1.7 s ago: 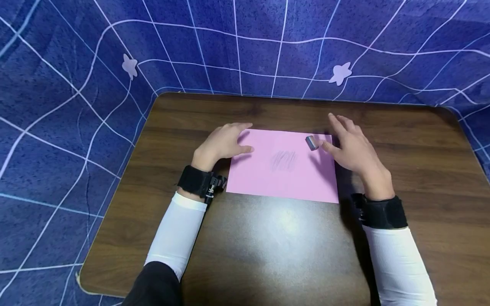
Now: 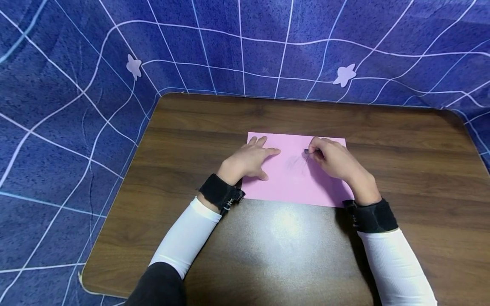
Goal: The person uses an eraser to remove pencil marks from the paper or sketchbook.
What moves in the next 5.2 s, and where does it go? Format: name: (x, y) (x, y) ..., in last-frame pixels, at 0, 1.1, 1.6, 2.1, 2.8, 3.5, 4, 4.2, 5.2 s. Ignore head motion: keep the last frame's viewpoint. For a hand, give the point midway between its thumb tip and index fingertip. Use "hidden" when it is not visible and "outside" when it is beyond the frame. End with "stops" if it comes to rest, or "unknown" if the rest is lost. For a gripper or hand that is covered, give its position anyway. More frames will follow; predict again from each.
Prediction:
small eraser with dark sleeve: (308, 152) (303, 158) (291, 158) (293, 158) (301, 155) (298, 155) (302, 153) (293, 155) (304, 152)
right hand: (307, 154) (298, 158) (285, 160) (285, 161) (297, 159) (291, 157) (295, 154) (285, 156) (298, 154)

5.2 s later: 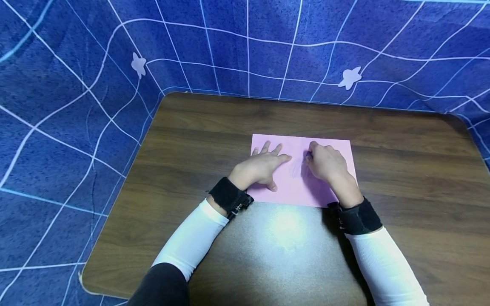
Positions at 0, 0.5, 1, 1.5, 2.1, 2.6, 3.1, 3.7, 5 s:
small eraser with dark sleeve: (309, 154) (303, 156) (312, 154) (308, 153) (313, 154) (298, 157) (301, 157) (311, 155) (312, 159)
right hand: (303, 155) (295, 157) (308, 156) (302, 154) (306, 155) (291, 158) (293, 159) (304, 156) (306, 162)

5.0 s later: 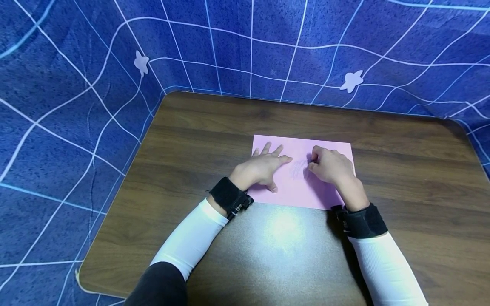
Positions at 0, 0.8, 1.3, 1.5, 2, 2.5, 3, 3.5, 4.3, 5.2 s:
small eraser with dark sleeve: (313, 161) (297, 167) (314, 163) (314, 163) (295, 170) (312, 167) (320, 166) (296, 171) (318, 170) (315, 169)
right hand: (307, 164) (289, 169) (306, 167) (307, 167) (286, 172) (305, 171) (311, 168) (286, 175) (312, 174) (306, 171)

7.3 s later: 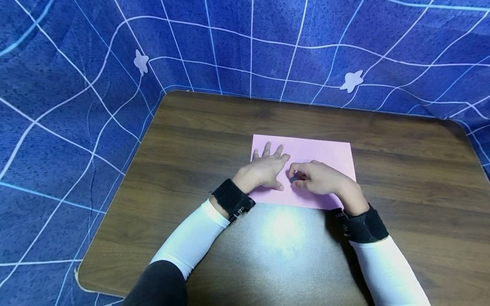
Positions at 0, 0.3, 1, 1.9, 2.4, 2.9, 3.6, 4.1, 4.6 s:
small eraser with dark sleeve: (295, 178) (294, 177) (291, 182) (291, 180) (297, 171) stops
right hand: (288, 183) (288, 181) (285, 184) (285, 182) (290, 173) stops

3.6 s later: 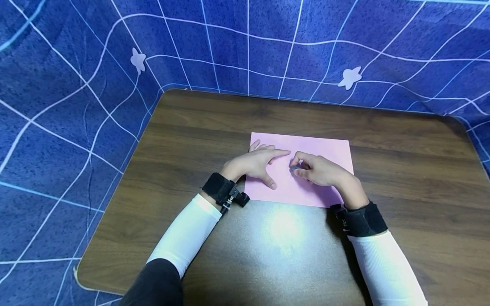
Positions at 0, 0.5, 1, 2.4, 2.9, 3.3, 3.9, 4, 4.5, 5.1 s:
small eraser with dark sleeve: (295, 168) (294, 167) (294, 166) (285, 167) (291, 160) (295, 158) (292, 164) (298, 158) (287, 170) (288, 168)

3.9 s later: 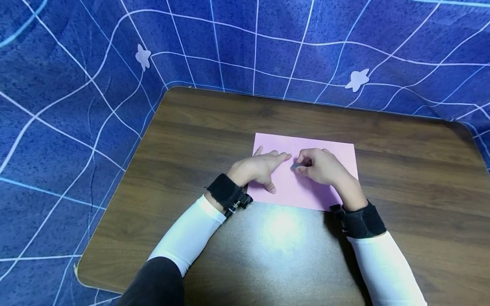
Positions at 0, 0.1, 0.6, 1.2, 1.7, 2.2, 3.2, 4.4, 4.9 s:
small eraser with dark sleeve: (297, 166) (303, 160) (292, 172) (293, 170) (294, 173) (295, 163) (293, 174) (299, 161) (296, 182)
right hand: (293, 168) (296, 164) (288, 173) (288, 174) (289, 177) (289, 166) (288, 177) (293, 164) (293, 184)

